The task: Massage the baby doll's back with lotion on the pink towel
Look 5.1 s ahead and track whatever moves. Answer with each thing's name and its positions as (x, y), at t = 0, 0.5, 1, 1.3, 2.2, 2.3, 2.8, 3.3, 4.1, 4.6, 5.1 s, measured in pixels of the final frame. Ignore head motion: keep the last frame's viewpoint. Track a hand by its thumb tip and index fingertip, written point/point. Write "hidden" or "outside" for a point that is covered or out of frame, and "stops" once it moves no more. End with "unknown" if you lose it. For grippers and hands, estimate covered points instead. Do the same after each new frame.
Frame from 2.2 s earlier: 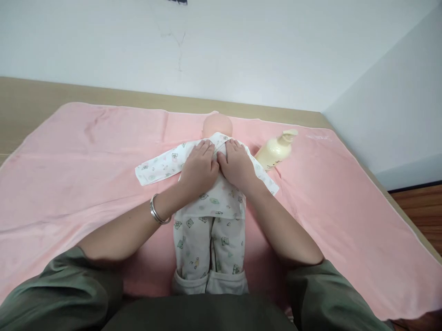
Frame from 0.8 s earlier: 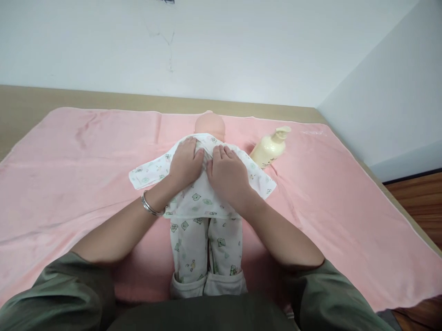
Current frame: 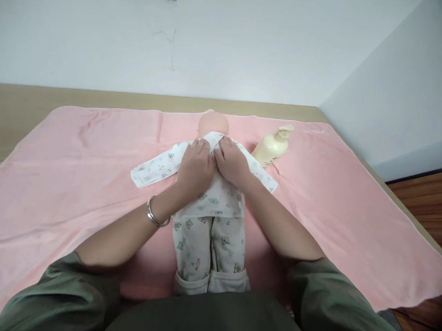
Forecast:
left hand: (210, 155)/(209, 143) (204, 149)/(201, 138) (205, 149)/(203, 140) (205, 149)/(203, 139) (207, 151)/(204, 140) (211, 156)/(211, 143) (205, 149)/(204, 138) (205, 147)/(206, 144) (206, 151)/(207, 149) (203, 146)/(205, 142) (204, 147)/(203, 139)
right hand: (217, 149)/(217, 141) (212, 155)/(215, 143) (213, 151)/(217, 136) (213, 151)/(217, 136) (214, 151)/(217, 135) (215, 150)/(216, 135) (213, 154)/(216, 143) (214, 159)/(213, 147) (216, 155)/(213, 147) (211, 160)/(215, 145) (214, 153)/(217, 137)

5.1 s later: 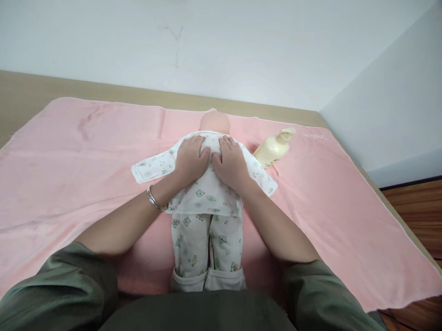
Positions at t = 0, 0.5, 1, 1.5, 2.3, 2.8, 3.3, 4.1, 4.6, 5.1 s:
left hand: (206, 146)/(205, 138) (206, 146)/(205, 139) (210, 148)/(211, 141) (211, 151)/(209, 139) (209, 147)/(208, 137) (213, 154)/(212, 141) (212, 153)/(208, 141) (210, 148)/(208, 141) (208, 145)/(205, 138) (208, 145)/(205, 138)

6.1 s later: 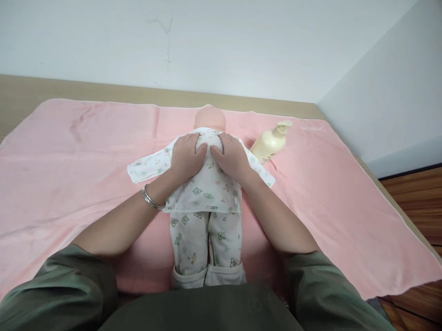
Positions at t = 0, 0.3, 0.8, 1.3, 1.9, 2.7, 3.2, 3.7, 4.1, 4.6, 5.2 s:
left hand: (203, 142)/(201, 135) (203, 142)/(201, 134) (204, 144)/(201, 135) (201, 143)/(205, 134) (204, 147)/(207, 135) (203, 143)/(201, 132) (208, 150)/(207, 135) (214, 158)/(213, 143) (206, 146)/(202, 135) (211, 152)/(207, 138) (212, 155)/(207, 141)
right hand: (213, 144)/(214, 140) (214, 145)/(218, 133) (214, 144)/(216, 142) (212, 150)/(214, 144) (208, 147)/(212, 144) (210, 150)/(217, 143) (215, 148)/(219, 145) (219, 142)/(218, 147) (214, 152)/(214, 161) (221, 149)/(219, 159) (216, 143)/(218, 137)

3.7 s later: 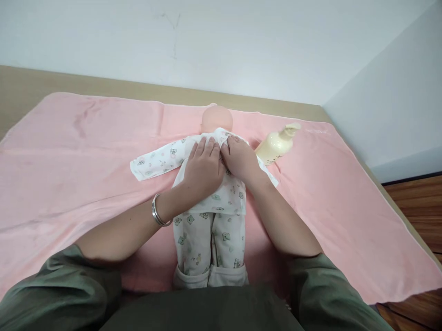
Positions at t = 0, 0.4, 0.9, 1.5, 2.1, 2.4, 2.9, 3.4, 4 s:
left hand: (220, 158)/(219, 143) (211, 146)/(207, 134) (216, 152)/(212, 138) (218, 156)/(213, 140) (205, 146)/(207, 135) (207, 147)/(207, 133) (208, 146)/(207, 133) (214, 153)/(215, 138) (210, 146)/(210, 136)
right hand: (225, 142)/(224, 147) (220, 153)/(219, 162) (226, 150)/(224, 160) (222, 144)/(223, 137) (212, 158)/(221, 140) (218, 148)/(225, 132) (217, 148)/(224, 131) (217, 147)/(223, 133) (220, 146)/(220, 147)

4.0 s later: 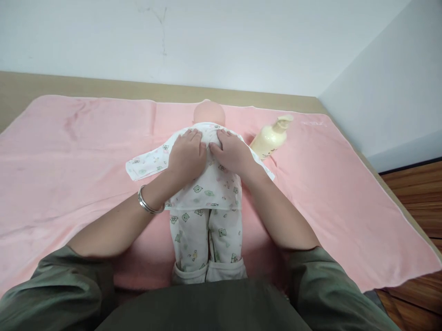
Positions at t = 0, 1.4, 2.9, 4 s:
right hand: (213, 141)/(214, 143) (209, 145)/(210, 141) (210, 141)/(214, 138) (210, 141)/(215, 128)

